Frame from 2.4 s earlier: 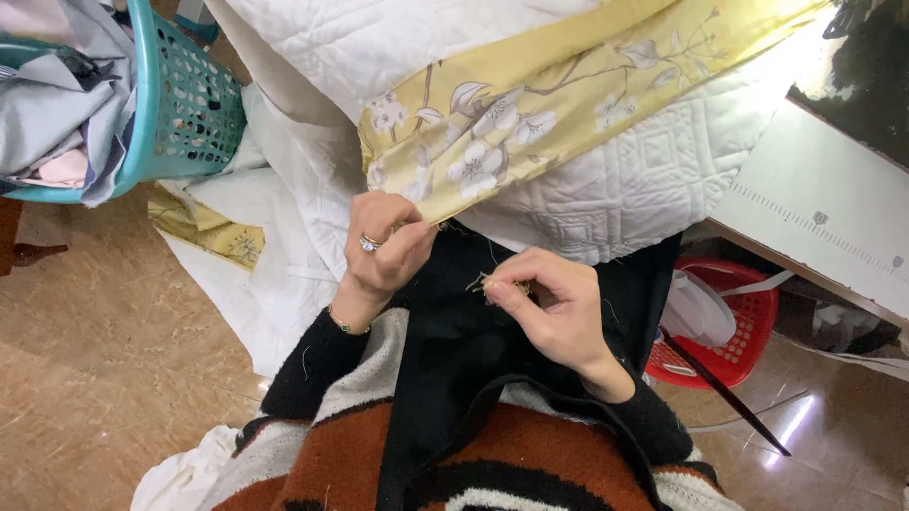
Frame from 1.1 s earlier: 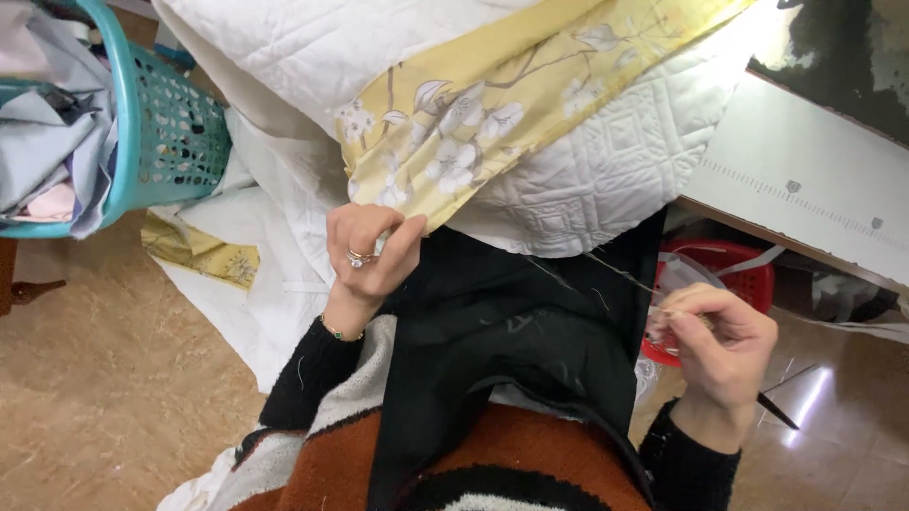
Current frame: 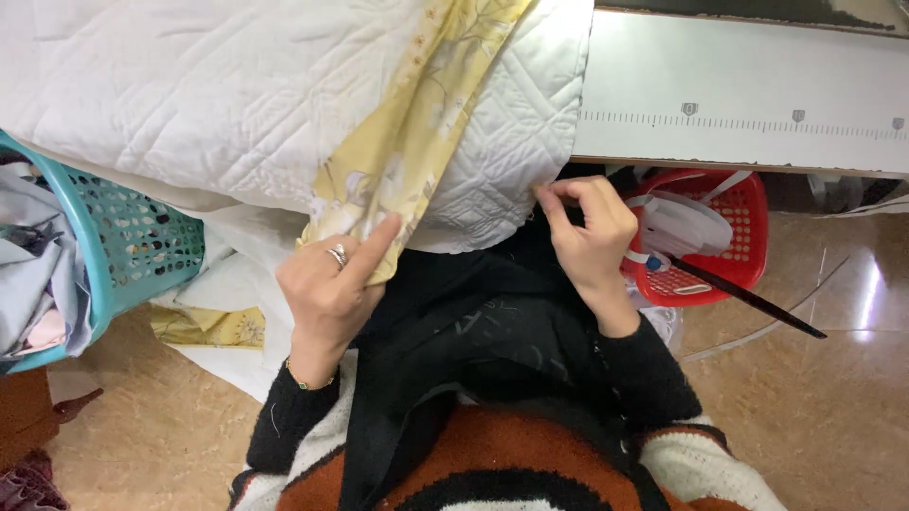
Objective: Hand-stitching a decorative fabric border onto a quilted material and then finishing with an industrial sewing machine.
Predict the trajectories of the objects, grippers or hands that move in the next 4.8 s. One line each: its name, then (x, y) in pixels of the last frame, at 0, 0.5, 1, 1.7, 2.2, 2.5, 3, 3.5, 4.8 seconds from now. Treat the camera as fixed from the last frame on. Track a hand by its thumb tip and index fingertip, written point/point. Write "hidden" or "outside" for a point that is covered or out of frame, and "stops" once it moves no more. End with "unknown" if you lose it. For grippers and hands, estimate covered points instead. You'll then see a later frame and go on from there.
yellow floral fabric strip: (405, 128) (502, 88) (519, 58) (533, 49) (503, 54) (513, 40) (504, 24) (508, 18) (513, 18)
left hand: (363, 236)/(393, 225) (477, 245)/(495, 232) (488, 229)/(498, 216) outside (456, 58)/(471, 61) (459, 102)/(481, 73) (506, 116)/(483, 102) (517, 161)/(476, 105) (521, 165)/(473, 106)
right hand: (541, 182)/(552, 192) (564, 131)/(577, 142) (716, 254)/(708, 241) (681, 256)/(696, 243) (677, 255)/(695, 236) (701, 241)/(745, 211) (644, 58)/(655, 52) (559, 36)/(554, 63) (593, 111)/(603, 132)

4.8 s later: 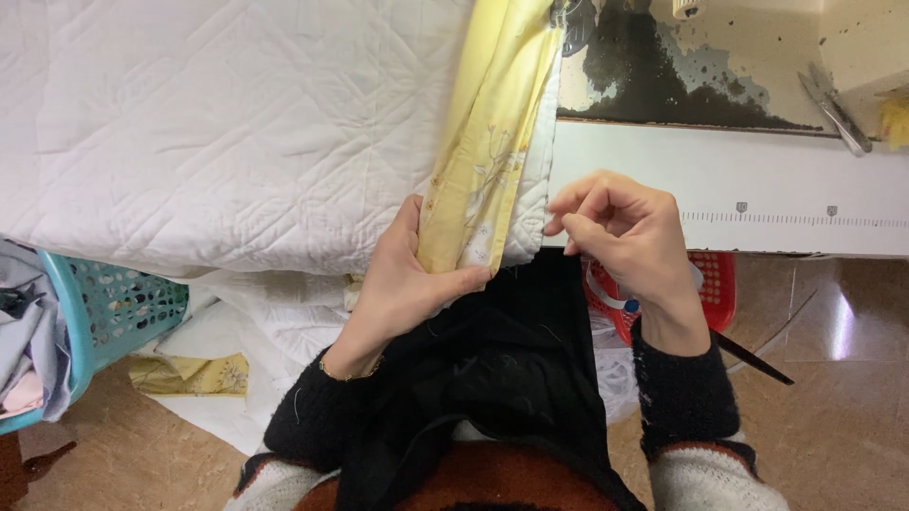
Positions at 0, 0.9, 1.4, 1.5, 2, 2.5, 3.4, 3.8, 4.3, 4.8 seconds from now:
left hand: (496, 272)/(453, 213) (484, 280)/(449, 229) (492, 289)/(457, 236) (491, 290)/(456, 239) (484, 280)/(454, 229) (484, 284)/(455, 233) (471, 280)/(445, 227) (464, 263)/(442, 226) (469, 275)/(430, 223) (509, 293)/(455, 240)
right hand: (560, 217)/(570, 236) (525, 246)/(520, 249) (533, 196)/(528, 203) (525, 194)/(517, 205) (569, 284)/(560, 295) (516, 204)/(521, 183) (510, 185)/(507, 190) (567, 161)/(566, 169) (635, 268)/(636, 287) (614, 229)/(617, 215)

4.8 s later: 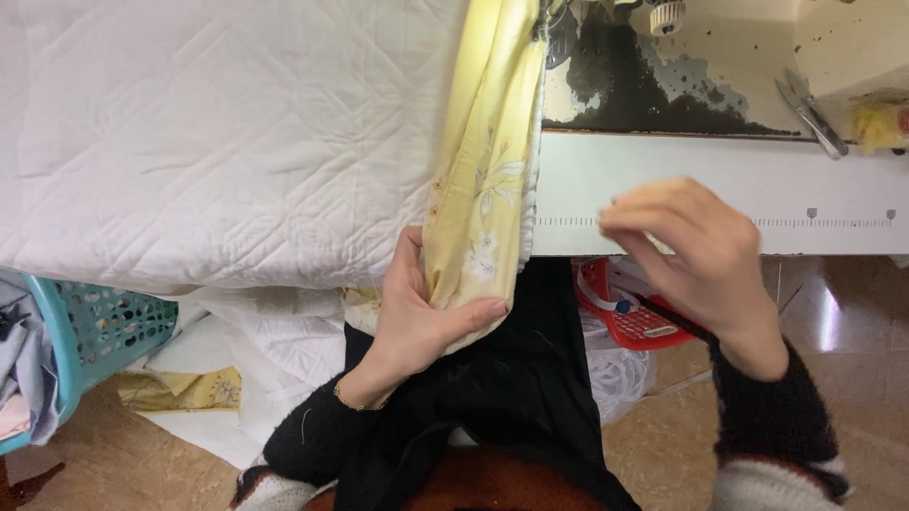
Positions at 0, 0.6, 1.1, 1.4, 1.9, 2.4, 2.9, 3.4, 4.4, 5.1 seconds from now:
yellow floral fabric strip: (483, 168) (461, 156) (454, 157) (453, 157) (450, 157) (459, 157) (464, 151) (477, 164) (463, 159) (453, 156)
left hand: (501, 305)/(446, 253) (447, 287)/(433, 219) (440, 284)/(426, 216) (435, 278)/(421, 211) (439, 275)/(424, 206) (464, 296)/(442, 223) (458, 293)/(436, 233) (495, 307)/(451, 232) (474, 302)/(419, 232) (455, 293)/(405, 225)
right hand: (602, 238)/(604, 224) (524, 105)/(528, 109) (518, 89)/(529, 83) (529, 85)/(535, 92) (537, 155)/(541, 159) (514, 112)/(516, 113) (639, 258)/(639, 256) (667, 293)/(663, 285) (514, 117)/(538, 91) (593, 140)/(584, 131)

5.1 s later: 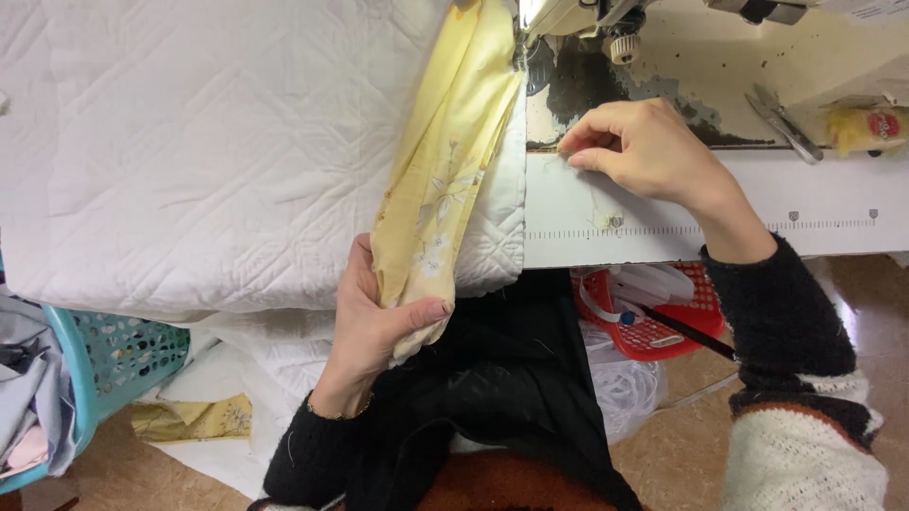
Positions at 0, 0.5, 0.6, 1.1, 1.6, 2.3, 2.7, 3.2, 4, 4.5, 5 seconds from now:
yellow floral fabric strip: (442, 182) (442, 179) (441, 181) (446, 178) (448, 220) (442, 258) (442, 258) (442, 258) (442, 258) (442, 258) (440, 209)
tangle of loose yellow threads: (604, 213) (604, 213) (604, 213) (601, 228) (613, 282) (624, 325) hidden hidden hidden hidden hidden
left hand: (448, 307)/(400, 247) (450, 307)/(402, 248) (453, 307)/(408, 247) (455, 302)/(404, 255) (450, 283)/(411, 259) (559, 324)/(572, 320) (603, 317)/(613, 303) (572, 299)/(577, 288) (648, 290)/(617, 290) (628, 335)/(606, 352) (424, 314)/(403, 322)
right hand: (573, 160)/(564, 152) (623, 188)/(628, 184) (651, 188)/(638, 173) (591, 227)/(607, 228) (611, 343)/(612, 318) (622, 321)/(624, 316) (666, 320)/(624, 309) (679, 336)/(664, 327) (603, 297)/(616, 292) (562, 353)/(563, 343) (645, 298)/(643, 293)

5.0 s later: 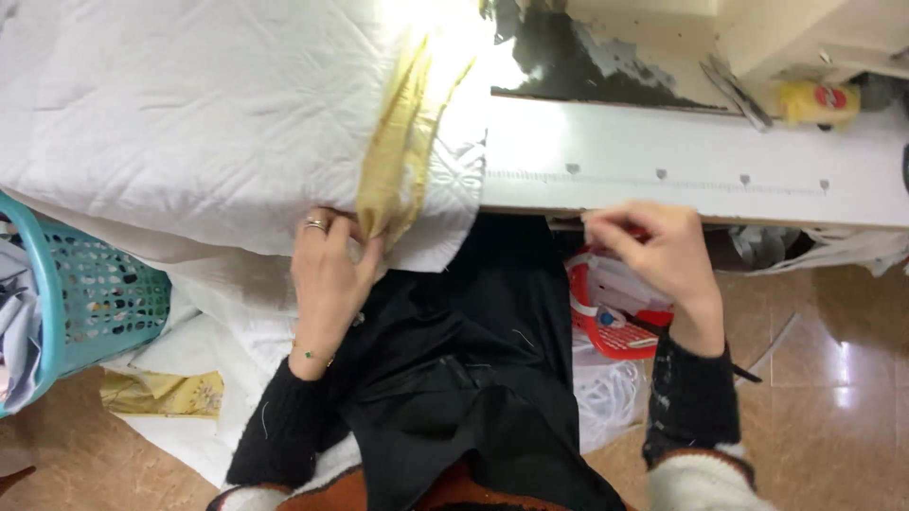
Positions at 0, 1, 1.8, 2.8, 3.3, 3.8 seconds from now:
yellow floral fabric strip: (402, 139) (417, 154) (424, 136) (436, 129) (441, 128) (442, 123)
white quilted material: (234, 128) (234, 128) (234, 128) (235, 96) (241, 78) (249, 62)
left hand: (377, 237)/(356, 242) (394, 287)/(388, 237) (356, 255)/(318, 279) outside/(453, 9) (479, 7)/(474, 26) (475, 15)/(465, 33)
right hand: (591, 228)/(589, 224) (443, 123)/(455, 112) (464, 167)/(463, 153) (482, 169)/(472, 173) (507, 162)/(487, 167) (494, 153)/(481, 164)

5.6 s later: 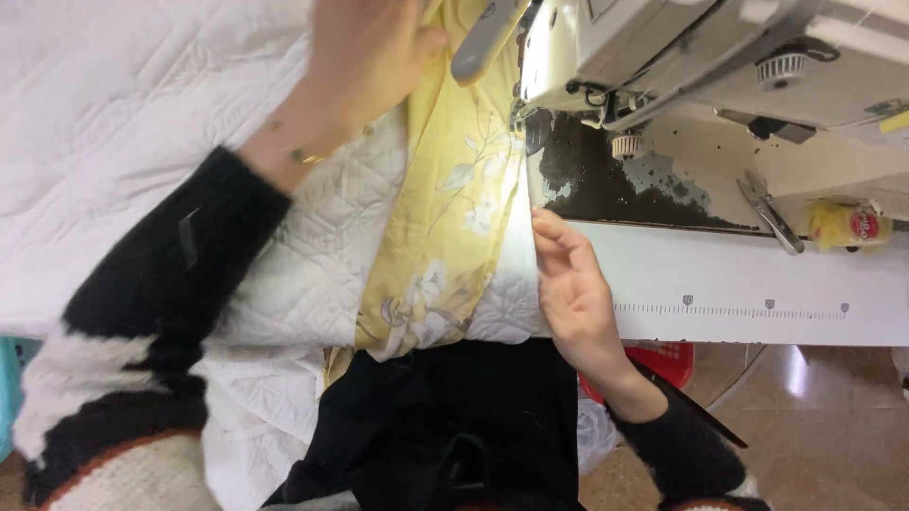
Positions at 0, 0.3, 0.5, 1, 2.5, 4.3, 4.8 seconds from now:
yellow floral fabric strip: hidden (443, 227) (447, 211) (431, 256) (448, 316) (454, 190) (446, 171)
white quilted material: (241, 192) (231, 208) (211, 201) (198, 238) (230, 250) (328, 174) (328, 158)
right hand: (537, 270)/(520, 234) (419, 390)/(408, 383) (454, 338)/(463, 316) (534, 354)/(535, 351) (511, 333)/(509, 321) (512, 242)/(511, 241) (517, 194)/(509, 190)

